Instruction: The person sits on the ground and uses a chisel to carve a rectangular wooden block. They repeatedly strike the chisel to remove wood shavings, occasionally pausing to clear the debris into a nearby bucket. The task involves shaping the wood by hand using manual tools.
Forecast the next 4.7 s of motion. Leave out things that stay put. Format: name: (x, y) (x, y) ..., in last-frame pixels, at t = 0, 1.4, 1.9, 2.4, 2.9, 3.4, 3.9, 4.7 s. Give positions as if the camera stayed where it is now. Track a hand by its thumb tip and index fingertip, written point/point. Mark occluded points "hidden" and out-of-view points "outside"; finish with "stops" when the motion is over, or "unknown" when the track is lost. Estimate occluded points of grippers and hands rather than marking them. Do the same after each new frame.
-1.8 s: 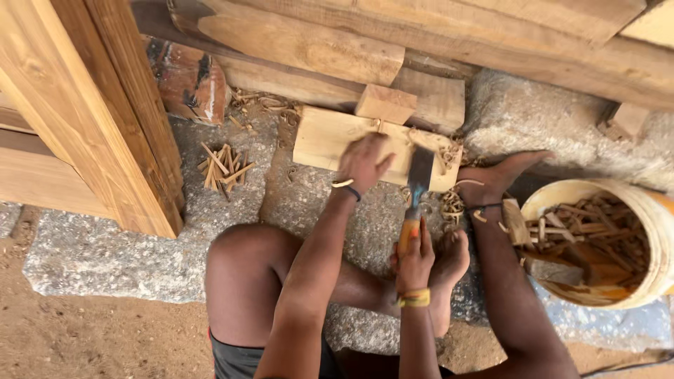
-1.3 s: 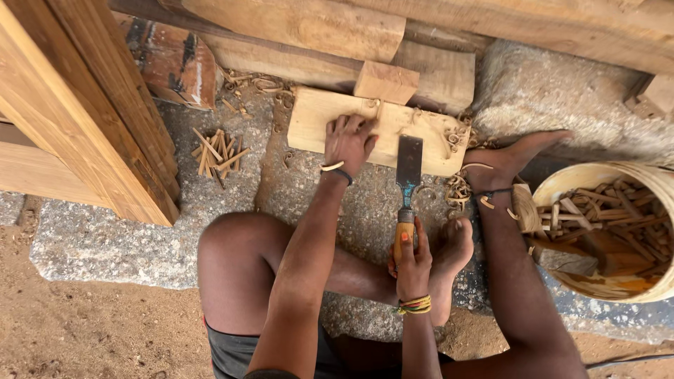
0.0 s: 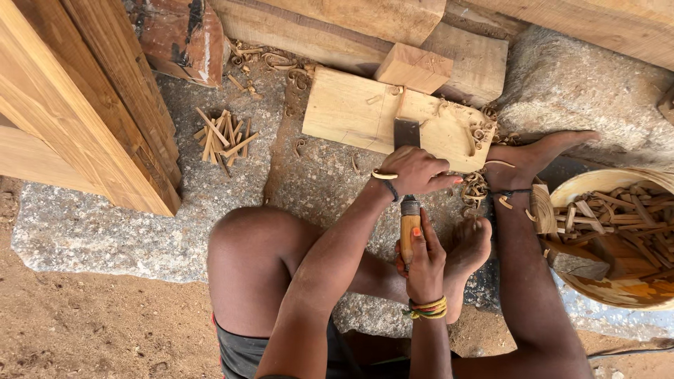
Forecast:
wide chisel with wooden handle: (410, 185) (416, 183) (409, 170) (396, 150) (458, 181) (418, 175) (405, 173) (407, 154)
left hand: (458, 183)/(435, 176) (465, 174)/(450, 169) (451, 149)/(430, 156) (435, 133)/(421, 134) (402, 125)/(376, 95) (390, 115)/(379, 103) (447, 158)/(433, 157) (450, 138)/(436, 132)
right hand: (418, 230)/(419, 209) (423, 224)/(422, 201) (419, 214)/(419, 193) (396, 189)/(406, 168) (451, 225)/(452, 207) (423, 216)/(425, 200) (413, 216)/(414, 200) (399, 187)/(399, 181)

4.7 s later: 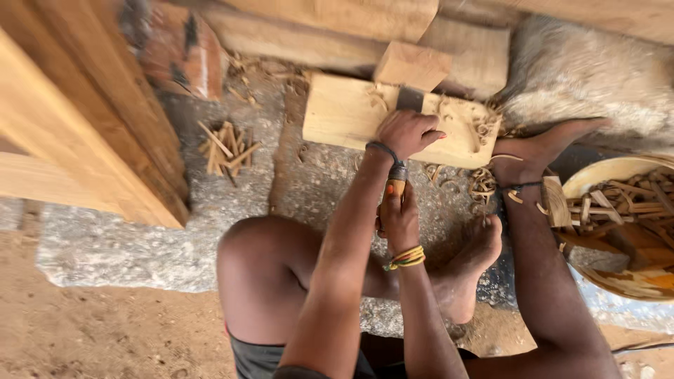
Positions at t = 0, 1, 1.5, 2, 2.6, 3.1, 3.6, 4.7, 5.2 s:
wide chisel with wooden handle: (401, 153) (433, 201) (406, 193) (397, 182) (397, 178) (394, 157) (401, 152) (412, 159) (406, 147)
thin wooden peg: hidden (384, 97) (384, 95) (384, 95) (384, 95) (384, 95) hidden (402, 144) (553, 186)
left hand: (445, 134)/(431, 128) (382, 119)/(378, 102) (438, 169)/(425, 139) (447, 175)/(432, 161) (445, 162)/(422, 161) (441, 146)/(417, 147) (444, 134)/(435, 116) (386, 142)/(387, 136) (523, 185)/(522, 177)
right hand: (394, 188)/(394, 180) (431, 241)/(424, 232) (412, 232)/(401, 226) (410, 226)/(403, 214) (409, 217)/(396, 221) (401, 195)/(390, 200) (410, 187)/(397, 182) (403, 204)/(403, 196) (396, 198)/(404, 184)

